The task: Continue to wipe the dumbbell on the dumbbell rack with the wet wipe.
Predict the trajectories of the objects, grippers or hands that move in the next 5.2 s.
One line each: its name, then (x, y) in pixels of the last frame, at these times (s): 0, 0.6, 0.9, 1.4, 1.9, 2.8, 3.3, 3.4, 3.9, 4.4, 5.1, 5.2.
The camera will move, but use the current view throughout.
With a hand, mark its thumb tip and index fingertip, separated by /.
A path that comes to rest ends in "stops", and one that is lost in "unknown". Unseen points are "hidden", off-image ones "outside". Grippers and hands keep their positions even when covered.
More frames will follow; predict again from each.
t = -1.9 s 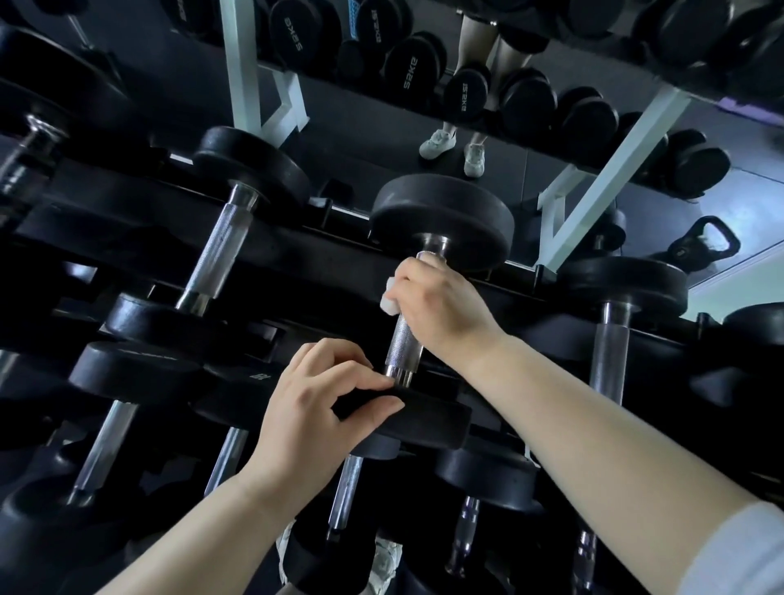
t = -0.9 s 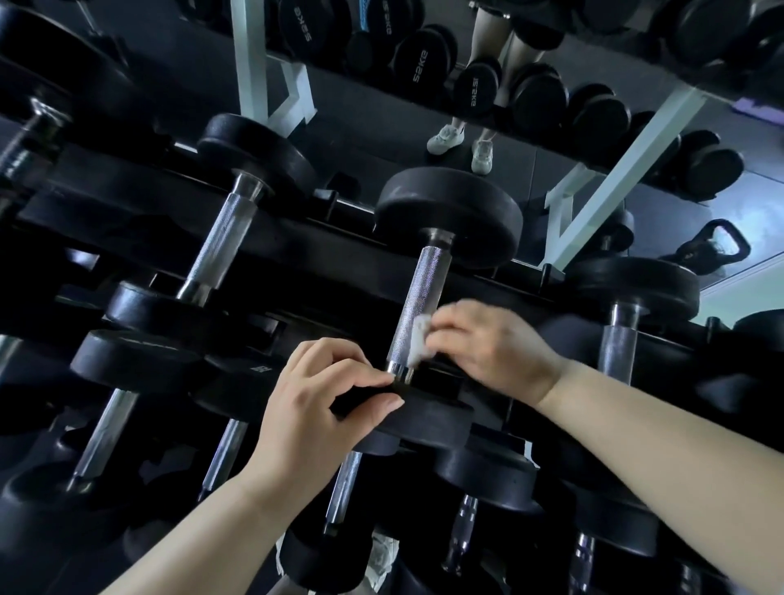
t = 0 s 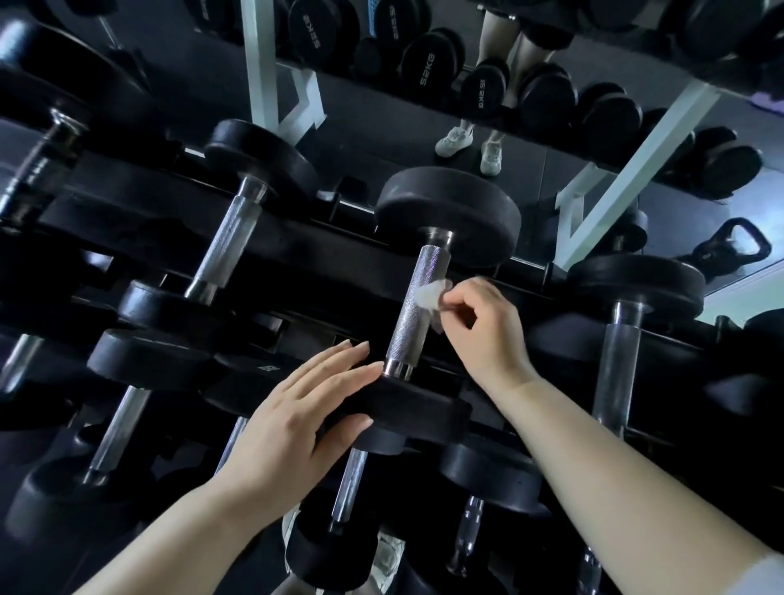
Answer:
small crumpled white wet wipe: (432, 299) (430, 340) (432, 347) (438, 305) (456, 267) (432, 330) (447, 300) (456, 272) (459, 270) (418, 271) (379, 334) (408, 266)
left hand: (375, 401)/(382, 355) (370, 403)/(382, 357) (388, 385)/(389, 360) (397, 373)/(400, 360) (393, 387)/(390, 370) (387, 401)/(386, 362) (386, 403)/(387, 363) (386, 403)/(385, 361) (400, 408)/(387, 355) (310, 396)/(339, 353) (310, 376)/(336, 337) (316, 374)/(339, 344)
right hand: (445, 309)/(441, 310) (439, 337)/(438, 341) (437, 349)/(436, 351) (422, 325)/(428, 313) (443, 286)/(449, 276) (432, 351)/(428, 339) (448, 318)/(446, 306) (453, 287)/(455, 279) (459, 285)/(456, 270) (419, 282)/(411, 280) (392, 350)/(391, 363) (430, 294)/(410, 297)

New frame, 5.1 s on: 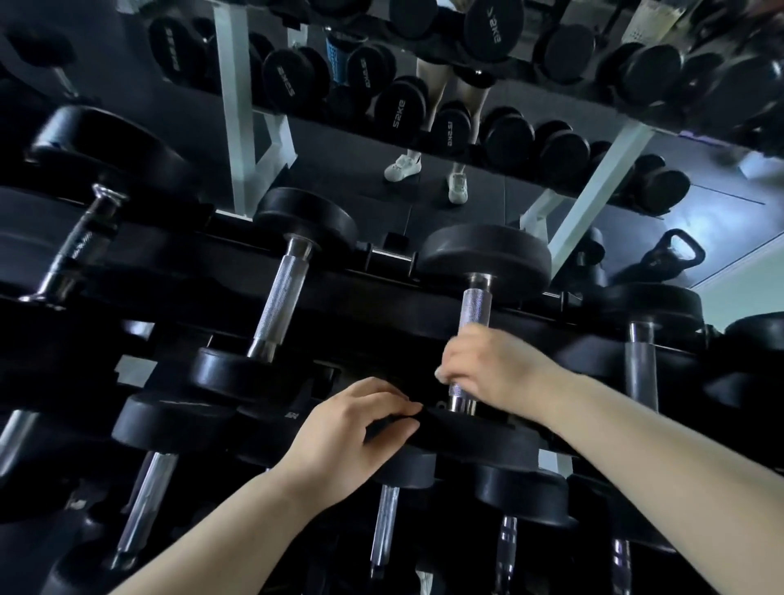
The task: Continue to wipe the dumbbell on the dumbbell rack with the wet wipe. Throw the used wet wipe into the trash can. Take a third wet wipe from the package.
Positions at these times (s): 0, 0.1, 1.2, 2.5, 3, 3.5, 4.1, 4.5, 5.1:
small crumpled white wet wipe: (441, 373) (456, 308) (187, 498) hidden hidden hidden hidden hidden hidden
left hand: (418, 423)/(424, 382) (420, 420)/(425, 388) outside unknown
right hand: (457, 386)/(456, 399) (479, 331)/(460, 335) (178, 487)/(182, 493) unknown

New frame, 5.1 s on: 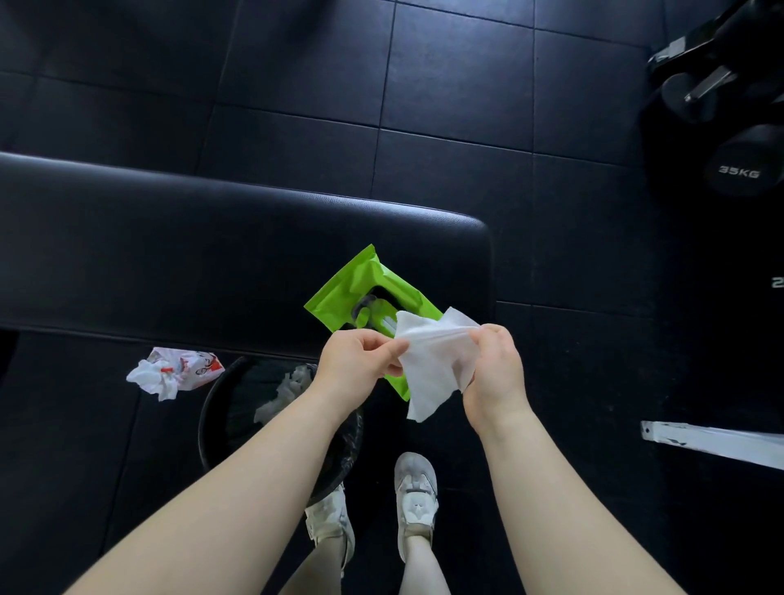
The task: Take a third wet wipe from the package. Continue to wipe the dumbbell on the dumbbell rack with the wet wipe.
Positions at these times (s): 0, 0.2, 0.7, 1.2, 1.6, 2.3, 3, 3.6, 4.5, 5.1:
white wet wipe sheet: (435, 359) (429, 356) (410, 345) (425, 326) (417, 326) (471, 352) (548, 393) outside hidden hidden
white wet wipe piece: hidden hidden hidden hidden hidden (364, 335) (390, 324) (390, 324) hidden hidden
left hand: (406, 338)/(407, 356) (406, 337)/(395, 357) (379, 336)/(390, 284) (406, 326)/(405, 328) (409, 322)/(403, 332) (341, 313)/(351, 325) (484, 350)/(490, 308) outside unknown
right hand: (468, 339)/(469, 338) (469, 330)/(471, 330) (434, 349)/(442, 347) (445, 340)/(433, 334) (417, 331)/(435, 335) (517, 355)/(524, 347) (565, 383)/(582, 383) unknown

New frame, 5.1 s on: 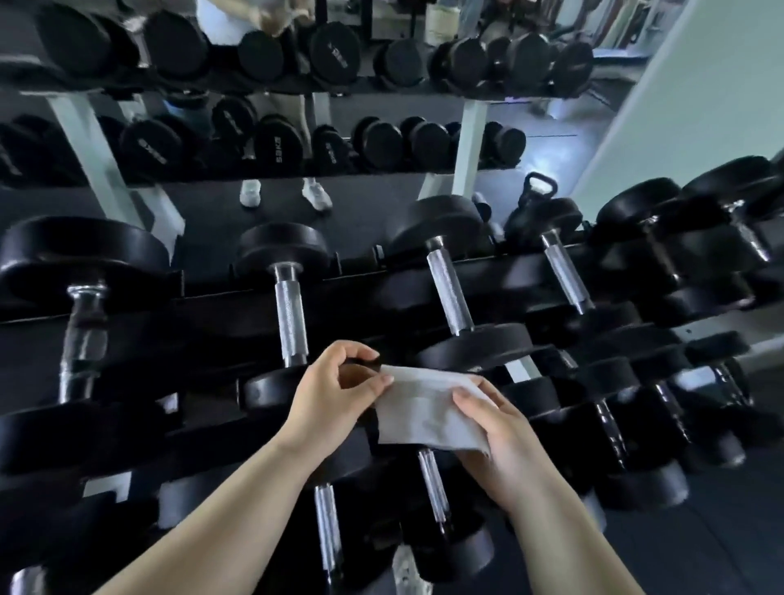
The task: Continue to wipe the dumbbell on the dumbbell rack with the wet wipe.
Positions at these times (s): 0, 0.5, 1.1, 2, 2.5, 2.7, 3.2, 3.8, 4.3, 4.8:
white wet wipe sheet: (429, 409) (473, 250) (438, 265) (444, 261) (468, 271) (464, 278) (469, 305) (487, 261) (316, 311) (283, 312)
left hand: (390, 371)/(383, 357) (461, 348)/(443, 337) (468, 348)/(445, 339) (480, 349)/(447, 340) (469, 354)/(445, 339) (477, 356)/(446, 343) (472, 355)/(446, 342) (426, 341)/(419, 340) (281, 382)/(274, 369) (282, 378)/(270, 357)
right hand: (446, 391)/(449, 394) (469, 252)/(459, 251) (463, 275)/(441, 287) (455, 265)/(436, 272) (474, 265)/(455, 260) (464, 278)/(442, 274) (472, 301)/(458, 313) (497, 246)/(468, 242) (313, 309)/(301, 297) (291, 287)/(284, 294)

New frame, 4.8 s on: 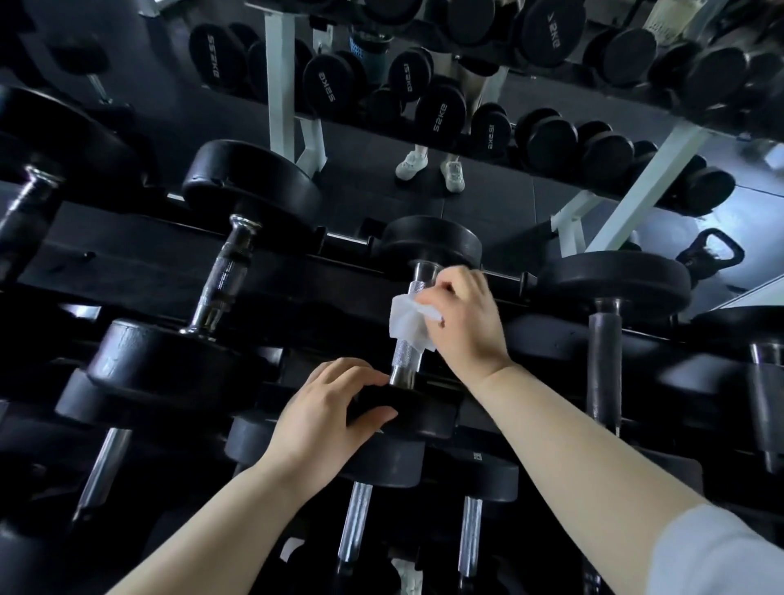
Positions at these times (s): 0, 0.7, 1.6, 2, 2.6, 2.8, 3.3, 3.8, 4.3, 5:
white wet wipe sheet: (412, 320) (409, 329) (393, 350) (386, 331) (433, 327) (434, 320) (414, 328) (395, 338) (408, 311) (411, 306)
right hand: (432, 298)/(419, 300) (441, 340)/(398, 321) (422, 352)/(398, 355) (417, 317)/(392, 327) (470, 308)/(442, 289) (466, 292)/(451, 291) (411, 335)/(412, 324) (401, 333)/(391, 344) (425, 312)/(413, 315) (424, 308)/(415, 310)

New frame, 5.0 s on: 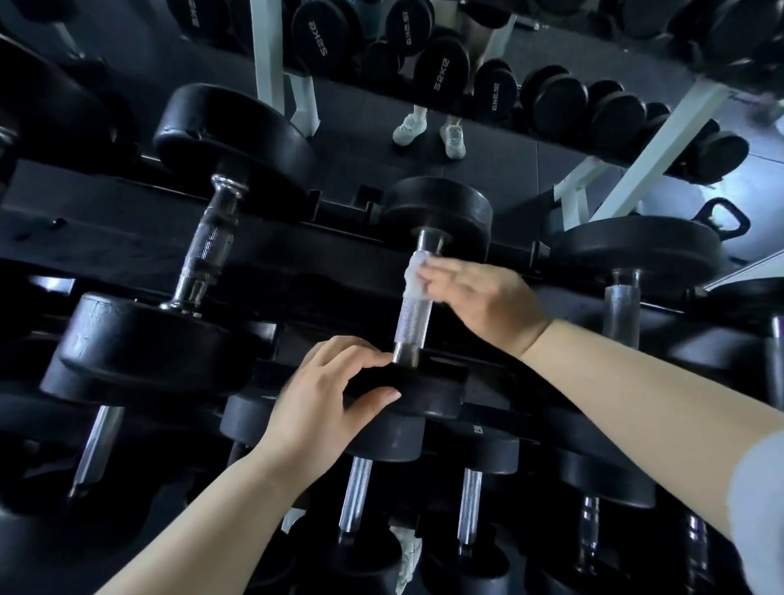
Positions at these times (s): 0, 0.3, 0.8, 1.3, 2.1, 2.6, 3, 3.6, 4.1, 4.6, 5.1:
white wet wipe sheet: (416, 277) (459, 280) (445, 283) (431, 354) (461, 314) (422, 294) (415, 295) (416, 254) (410, 306) (404, 326) (417, 254)
right hand: (430, 280)/(420, 282) (474, 289)/(461, 268) (448, 282)/(432, 286) (433, 345)/(429, 345) (474, 319)/(469, 302) (445, 278)/(431, 270) (412, 309)/(418, 280) (428, 256)/(419, 264) (420, 296)/(409, 304) (418, 313)/(404, 317) (437, 261)/(423, 263)

